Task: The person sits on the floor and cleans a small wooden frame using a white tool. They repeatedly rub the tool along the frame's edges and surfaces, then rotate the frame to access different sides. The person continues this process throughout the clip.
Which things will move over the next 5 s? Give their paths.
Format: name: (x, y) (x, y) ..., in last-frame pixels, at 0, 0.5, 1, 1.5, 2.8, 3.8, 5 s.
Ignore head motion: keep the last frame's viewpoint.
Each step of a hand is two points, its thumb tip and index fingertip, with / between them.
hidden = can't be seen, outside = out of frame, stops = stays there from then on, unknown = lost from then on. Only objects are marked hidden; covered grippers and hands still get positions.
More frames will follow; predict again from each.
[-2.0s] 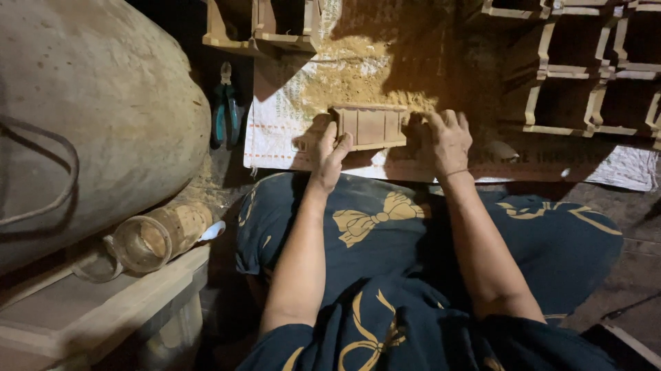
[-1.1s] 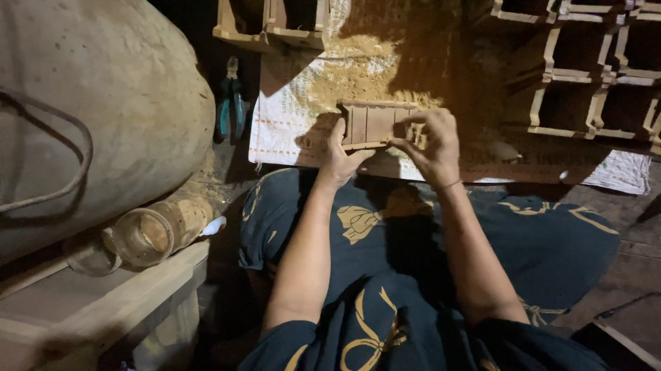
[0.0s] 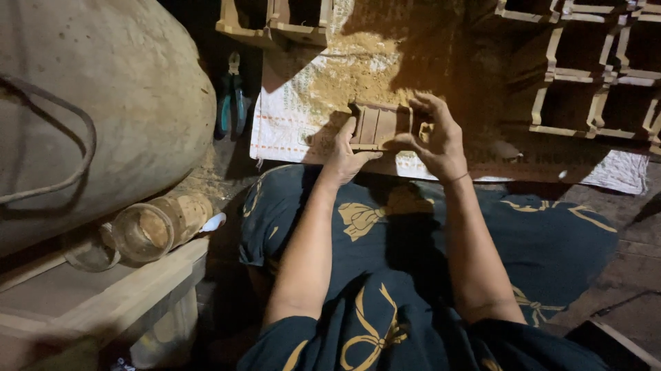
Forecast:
left hand: (370, 157)/(358, 123) (374, 153)/(355, 120) (378, 155)/(354, 118) (369, 156)/(360, 125) (377, 141)/(360, 123) (365, 153)/(373, 121) (369, 147)/(365, 130)
right hand: (391, 138)/(414, 96) (404, 141)/(435, 106) (389, 141)/(424, 103) (369, 145)/(401, 102) (429, 127)/(434, 125) (368, 139)/(388, 115) (366, 163)/(370, 137)

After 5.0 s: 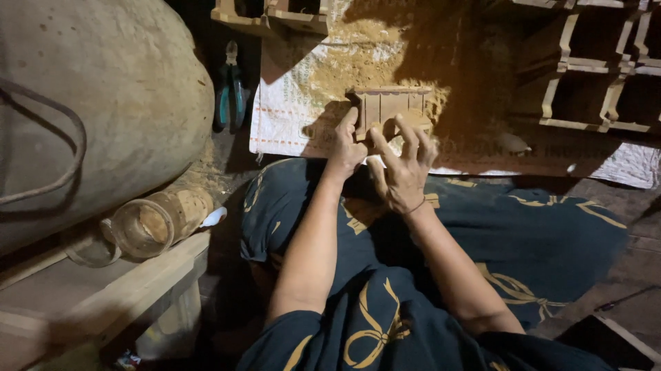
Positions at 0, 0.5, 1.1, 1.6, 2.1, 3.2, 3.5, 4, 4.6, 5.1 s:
left hand: (372, 140)/(367, 123) (375, 148)/(376, 119) (376, 146)/(379, 127) (385, 136)/(368, 117) (394, 144)/(383, 122) (389, 139)/(380, 118) (387, 144)/(376, 120) (388, 141)/(376, 113) (381, 139)/(366, 120) (377, 146)/(365, 124)
right hand: (369, 158)/(373, 131) (383, 137)/(408, 93) (399, 118)/(407, 94) (437, 128)/(436, 128) (370, 138)/(370, 134) (399, 125)/(440, 108) (406, 120)/(437, 109) (409, 134)/(438, 107) (437, 135)/(436, 125) (424, 136)/(430, 128)

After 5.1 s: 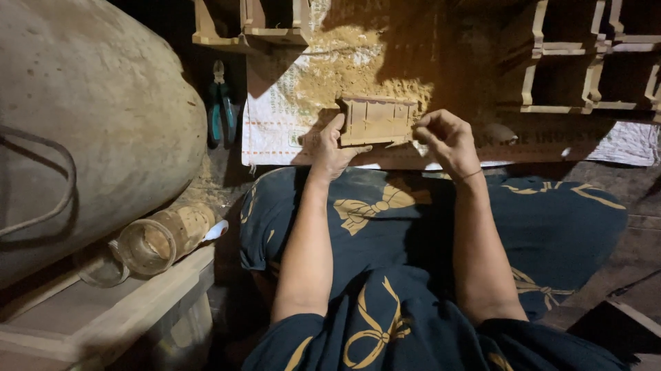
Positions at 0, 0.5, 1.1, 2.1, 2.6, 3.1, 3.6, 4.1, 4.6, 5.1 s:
small white glue bottle: (500, 133) (500, 133) (500, 133) (500, 133) (500, 133) (500, 133) (502, 134) (394, 154) (372, 165) (399, 154)
left hand: (365, 148)/(351, 127) (370, 145)/(355, 124) (380, 147)/(365, 123) (365, 149)/(361, 127) (361, 148)/(366, 128) (372, 142)/(356, 120) (374, 144)/(354, 126) (369, 144)/(350, 131) (361, 148)/(348, 132) (374, 143)/(355, 127)
right hand: (408, 134)/(414, 125) (413, 130)/(418, 117) (400, 130)/(418, 112) (381, 123)/(403, 108) (376, 120)/(389, 106) (436, 129)/(448, 133) (487, 138)/(503, 136) (389, 159)/(402, 145) (373, 168)/(380, 157) (393, 157)/(407, 152)

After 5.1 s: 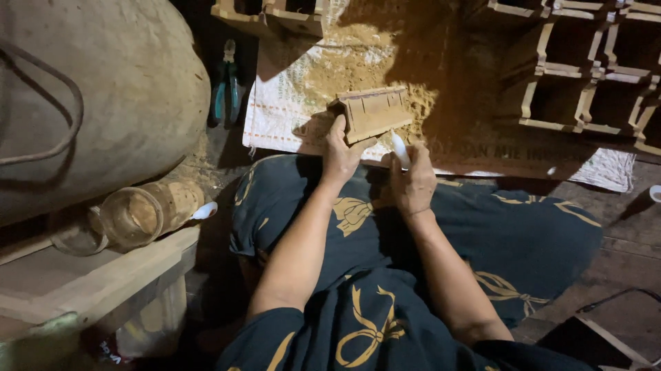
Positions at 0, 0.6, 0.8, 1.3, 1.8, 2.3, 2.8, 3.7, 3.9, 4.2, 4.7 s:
small white glue bottle: (401, 151) (392, 149) (396, 152) (390, 152) (391, 153) (389, 151) (376, 155) (368, 157) stops
left hand: (379, 137)/(362, 119) (380, 136)/(363, 121) (381, 137)/(363, 122) (391, 135)/(362, 126) (376, 132)/(355, 128) (378, 134)/(362, 124) (363, 144)/(355, 125) (344, 149)/(351, 126) stops
right hand: (394, 155)/(408, 150) (387, 158)/(396, 141) (391, 159)/(401, 144) (384, 156)/(394, 142) (394, 160)/(399, 147) (386, 156)/(397, 145) (377, 156)/(380, 148) (380, 160)/(373, 152) stops

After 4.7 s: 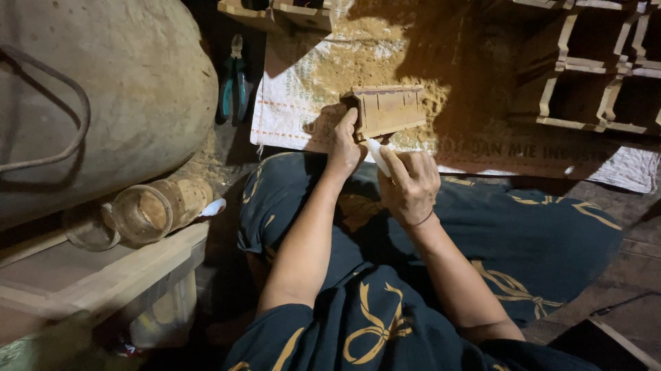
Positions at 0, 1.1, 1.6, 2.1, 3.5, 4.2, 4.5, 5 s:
small white glue bottle: (378, 156) (402, 153) (411, 150) (420, 149) (438, 146) (412, 152) (398, 156) (418, 151)
left hand: (353, 145)/(359, 119) (388, 131)/(377, 120) (389, 134)/(377, 120) (383, 137)/(370, 121) (381, 138)/(369, 123) (380, 135)/(369, 123) (389, 133)/(375, 120) (386, 136)/(373, 120)
right hand: (390, 159)/(382, 150) (406, 156)/(403, 149) (418, 154)/(411, 147) (422, 150)/(419, 145) (438, 150)/(439, 141) (413, 157)/(411, 147) (399, 159)/(397, 152) (420, 153)/(417, 147)

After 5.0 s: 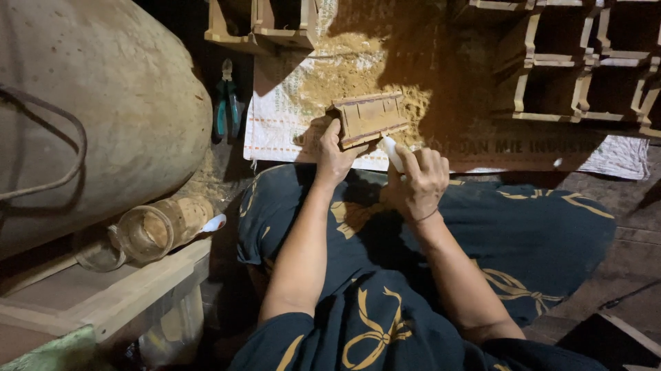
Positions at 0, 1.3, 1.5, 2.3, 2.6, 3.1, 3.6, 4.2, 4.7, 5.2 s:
small wooden box frame: (370, 117) (339, 120) (325, 119) (355, 144) (364, 127) (359, 132) (350, 130) (348, 128) stops
small white glue bottle: (393, 153) (467, 137) (470, 128) stops
left hand: (370, 142)/(357, 127) (317, 118)/(317, 114) (295, 117)/(306, 111) (324, 131)/(343, 125) (313, 133)/(331, 123) (327, 116)/(332, 138) (315, 110)/(321, 113) (300, 109)/(320, 109) (299, 109)/(304, 109) (294, 108)/(301, 108)
right hand: (401, 155)/(397, 150) (463, 154)/(474, 142) (458, 155)/(481, 141) (386, 138)/(386, 120) (394, 124)/(392, 121) (403, 135)/(401, 116) (394, 136)/(393, 115) (385, 135)/(390, 115) (378, 143)/(392, 118) (376, 146)/(390, 117)

